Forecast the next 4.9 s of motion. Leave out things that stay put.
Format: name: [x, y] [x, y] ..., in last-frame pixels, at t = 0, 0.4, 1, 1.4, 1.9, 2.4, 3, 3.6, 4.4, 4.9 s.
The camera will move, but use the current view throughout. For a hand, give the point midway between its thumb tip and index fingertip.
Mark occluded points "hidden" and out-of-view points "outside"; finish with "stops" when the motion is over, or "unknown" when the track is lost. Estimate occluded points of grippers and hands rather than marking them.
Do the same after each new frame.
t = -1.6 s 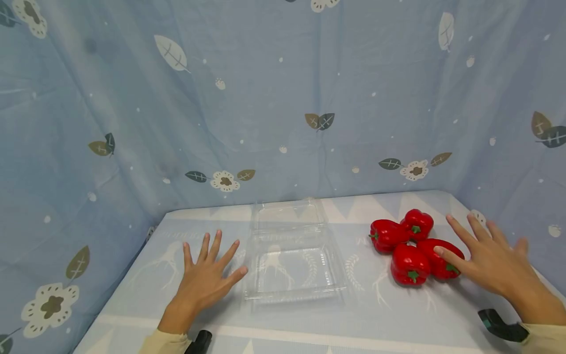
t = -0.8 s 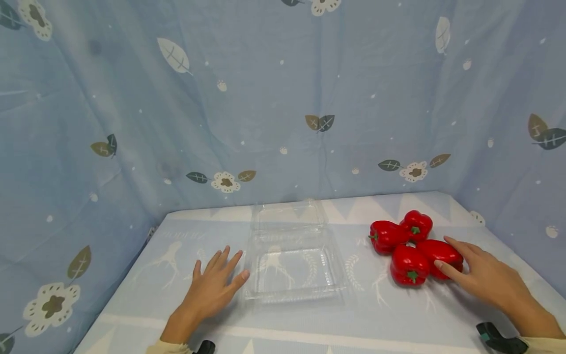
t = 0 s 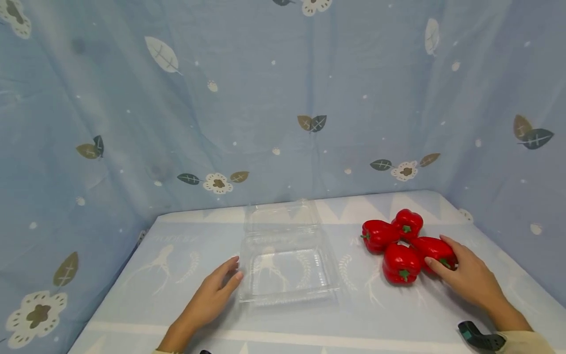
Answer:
red bell pepper: [433, 255] [440, 245] [437, 243] [436, 242] [439, 240] [432, 227] [377, 219] [334, 227] [318, 227] [311, 234]
right hand: [434, 251] [446, 241] [445, 241] [445, 240] [447, 237] [438, 228] [382, 217] [338, 221] [322, 225] [315, 232]

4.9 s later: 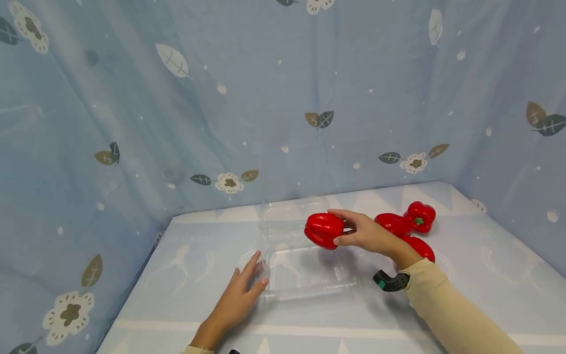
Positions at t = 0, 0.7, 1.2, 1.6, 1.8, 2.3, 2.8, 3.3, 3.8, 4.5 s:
red bell pepper: [325, 230] [317, 237] [316, 240] [315, 246] stops
right hand: [328, 228] [321, 234] [316, 238] [315, 243] [315, 245] [315, 247] [316, 247] [315, 246] [317, 247] [320, 236]

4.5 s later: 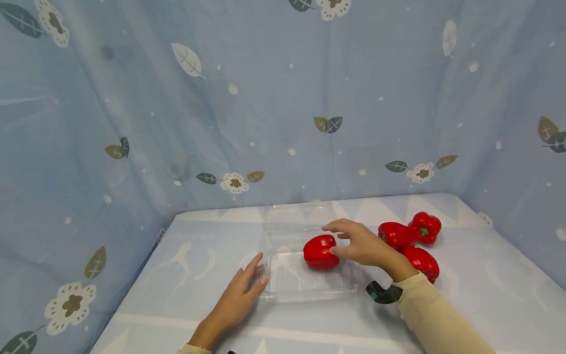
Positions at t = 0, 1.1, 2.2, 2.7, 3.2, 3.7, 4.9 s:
right hand: [324, 241] [360, 236] [413, 236] [418, 242] [414, 250] [412, 253] [412, 257]

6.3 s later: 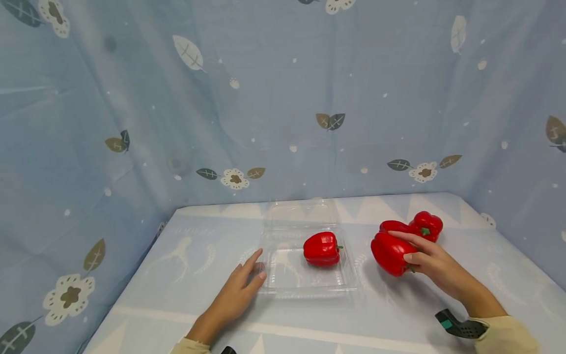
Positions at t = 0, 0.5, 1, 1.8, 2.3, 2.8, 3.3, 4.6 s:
red bell pepper: [394, 253] [378, 249] [369, 244] [351, 229] [341, 225] [328, 220] [318, 218] [296, 228]
right hand: [395, 245] [381, 240] [368, 233] [354, 219] [346, 215] [334, 211] [325, 210] [300, 219]

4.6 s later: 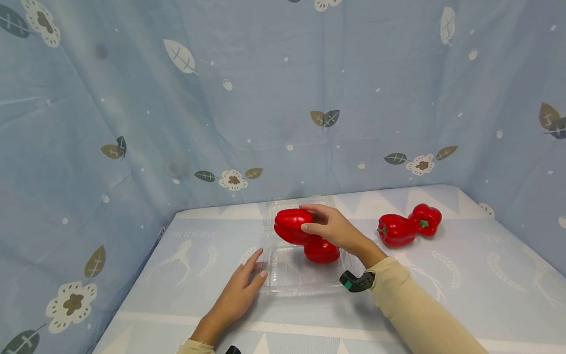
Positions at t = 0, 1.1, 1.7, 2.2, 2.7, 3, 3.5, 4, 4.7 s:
red bell pepper: [294, 226] [287, 233] [286, 241] [284, 244] [285, 248] stops
right hand: [298, 218] [288, 226] [283, 236] [281, 241] [282, 244] [284, 246] [286, 246] [286, 247] [291, 237]

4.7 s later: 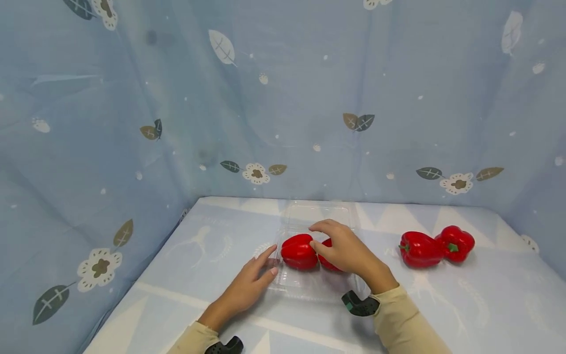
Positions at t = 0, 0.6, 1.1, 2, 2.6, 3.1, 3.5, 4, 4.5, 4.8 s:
right hand: [307, 239] [337, 232] [368, 233] [427, 226] [425, 235] [414, 244] [412, 246] stops

